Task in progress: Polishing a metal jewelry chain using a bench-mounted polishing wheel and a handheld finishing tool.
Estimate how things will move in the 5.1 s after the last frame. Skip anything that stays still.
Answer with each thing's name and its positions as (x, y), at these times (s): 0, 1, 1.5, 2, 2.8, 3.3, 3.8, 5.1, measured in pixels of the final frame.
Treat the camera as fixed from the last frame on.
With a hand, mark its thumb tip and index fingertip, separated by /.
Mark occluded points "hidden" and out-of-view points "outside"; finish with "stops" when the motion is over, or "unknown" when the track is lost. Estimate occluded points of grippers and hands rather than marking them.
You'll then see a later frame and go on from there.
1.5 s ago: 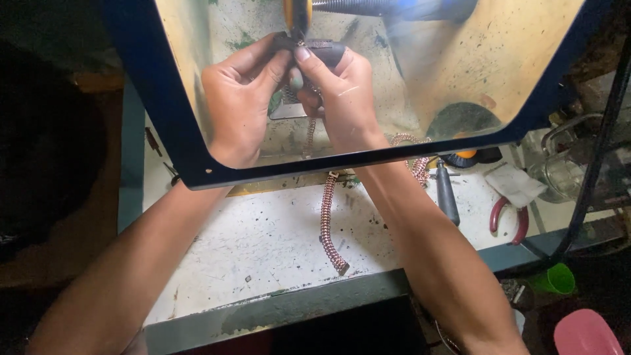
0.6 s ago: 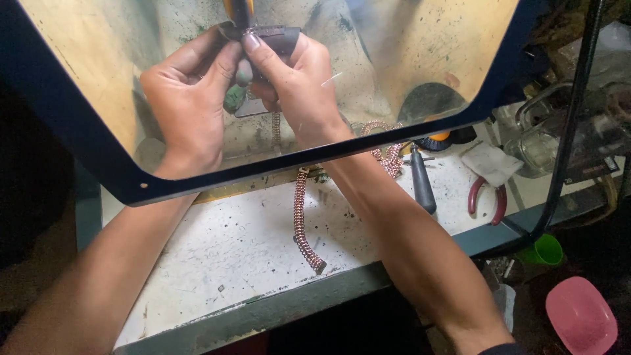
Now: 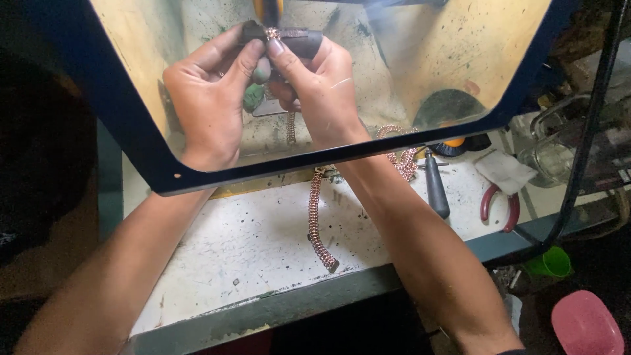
rose-gold link chain: (286, 89) (287, 83) (292, 83) (288, 69) (280, 38) (276, 37) stops
left hand: (263, 44)/(250, 19) (268, 42)/(253, 19) (272, 43)/(263, 21) (270, 41)/(258, 20) (268, 42)/(255, 20) (263, 41)/(251, 20) (267, 28)/(249, 12) (272, 27)/(256, 5)

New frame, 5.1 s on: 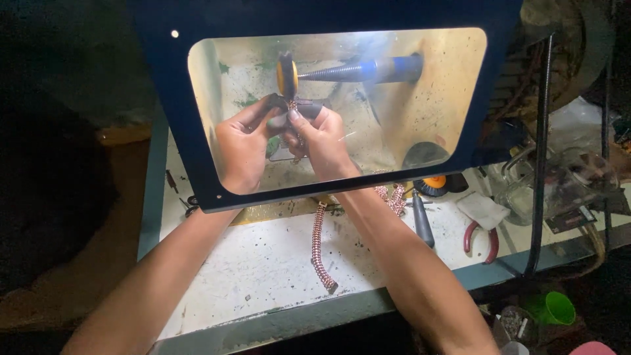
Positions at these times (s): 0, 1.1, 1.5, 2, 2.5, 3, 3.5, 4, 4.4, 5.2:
left hand: (287, 103)/(277, 89) (282, 105)/(272, 89) (282, 104)/(273, 88) (283, 107)/(270, 89) (284, 105)/(272, 90) (285, 105)/(273, 90) (278, 110)/(267, 91) stops
right hand: (286, 109)/(283, 113) (285, 108)/(280, 117) (287, 108)/(279, 117) (286, 113)/(279, 115) (285, 105)/(278, 118) (285, 109)/(282, 120) (288, 112)/(279, 119) (284, 113)/(276, 120) (285, 113)/(276, 121) (285, 112)/(275, 126)

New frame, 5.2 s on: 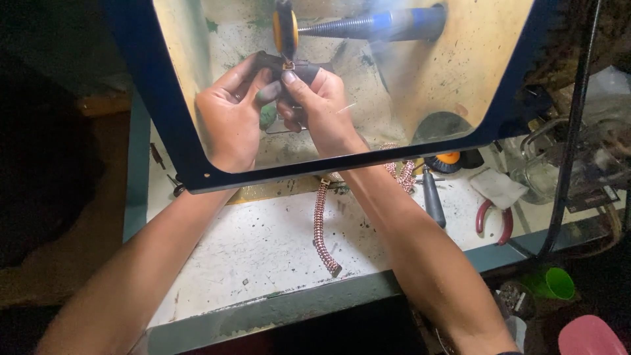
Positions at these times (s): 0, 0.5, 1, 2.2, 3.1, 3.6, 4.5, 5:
rose-gold link chain: (288, 66) (287, 65) (283, 66) (284, 66) (293, 67) (290, 71) (286, 119) (281, 107)
dark tapered finishing tool: (298, 69) (297, 68) (292, 68) (292, 70) (300, 70) (298, 73) (299, 92) (296, 92)
left hand: (274, 68)/(266, 50) (272, 67)/(264, 50) (268, 66)/(260, 50) (267, 69)/(260, 52) (277, 69)/(268, 54) (270, 77)/(260, 54) (282, 87)/(283, 85) (267, 83)/(267, 82)
right hand: (283, 72)/(272, 91) (283, 71)/(274, 89) (279, 70)/(272, 81) (279, 75)/(269, 80) (288, 76)/(281, 81) (286, 83)/(275, 84) (298, 85)/(291, 112) (273, 106)/(266, 96)

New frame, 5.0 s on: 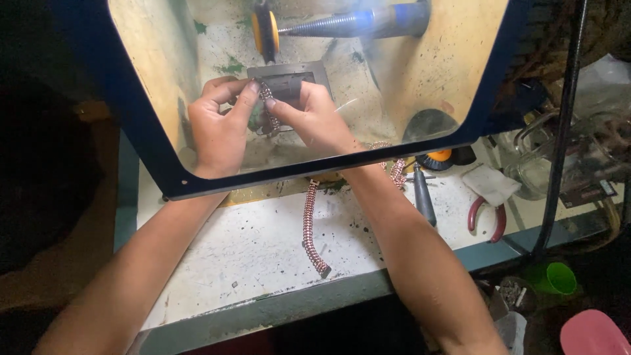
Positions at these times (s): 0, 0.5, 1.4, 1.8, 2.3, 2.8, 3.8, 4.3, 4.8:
rose-gold link chain: (269, 106) (275, 103) (287, 104) (287, 108) (284, 107) stops
dark tapered finishing tool: (283, 91) (286, 84) (284, 70) stops
left hand: (254, 83)/(255, 82) (256, 72)/(271, 72) (263, 72)/(270, 58) (263, 73)/(265, 55) (262, 74)/(263, 57) (260, 74)/(264, 57) (258, 76)/(260, 56) stops
right hand: (260, 107)/(253, 97) (267, 93)/(268, 104) (270, 72)/(267, 87) (265, 72)/(266, 96) (267, 76)/(261, 81) (266, 76)/(262, 82) (265, 75)/(261, 84) (268, 85)/(262, 79) (265, 75)/(260, 83)

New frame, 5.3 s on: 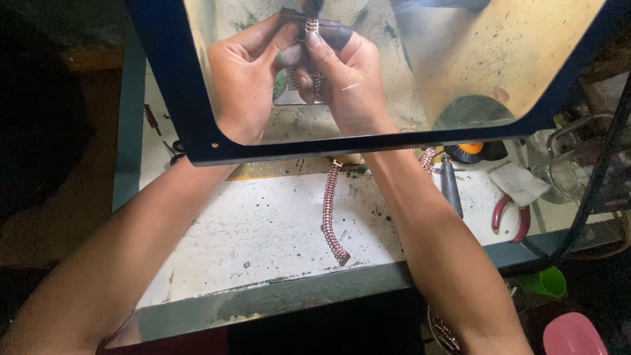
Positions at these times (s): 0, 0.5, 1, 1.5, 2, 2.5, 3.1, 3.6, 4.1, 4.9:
rose-gold link chain: (317, 69) (314, 36) (313, 25) (311, 26) (311, 33) (313, 26) (312, 26) (293, 62) (304, 27) (299, 75)
right hand: (307, 34)/(295, 37) (306, 41)/(299, 38) (309, 28)/(299, 45) (307, 32)/(299, 47) (304, 45)/(295, 35) (306, 30)/(298, 42) (309, 28)/(304, 42) (306, 24)/(332, 64) (301, 33)/(315, 64) (309, 29)/(321, 59)

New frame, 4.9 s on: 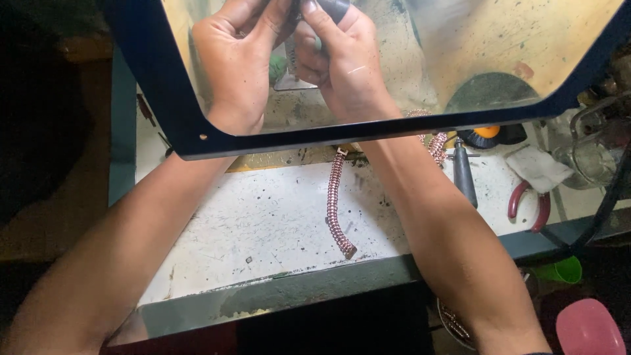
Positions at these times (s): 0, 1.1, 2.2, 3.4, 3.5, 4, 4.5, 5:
rose-gold link chain: (295, 54) (310, 92) (265, 240) (235, 209) stops
rose-gold link chain: (332, 203) (332, 203) (332, 203) (342, 216) (345, 218) (370, 219) (352, 181) (347, 168)
dark tapered finishing tool: (329, 8) (325, 143) (381, 262) (422, 234) (427, 227) (439, 216) (426, 209) (425, 202)
left hand: outside (298, 49)/(287, 31) (233, 195)/(227, 171) (307, 233)/(319, 197) (330, 254)/(349, 207) (353, 220)/(368, 215) (322, 171)/(343, 158) (318, 142)/(322, 129)
right hand: (304, 1)/(319, 36) (327, 124)/(342, 144) (376, 277)/(343, 267) (377, 269)/(388, 217) (384, 264)/(393, 210) (399, 250)/(398, 218) (382, 229)/(397, 194) (378, 224)/(388, 199)

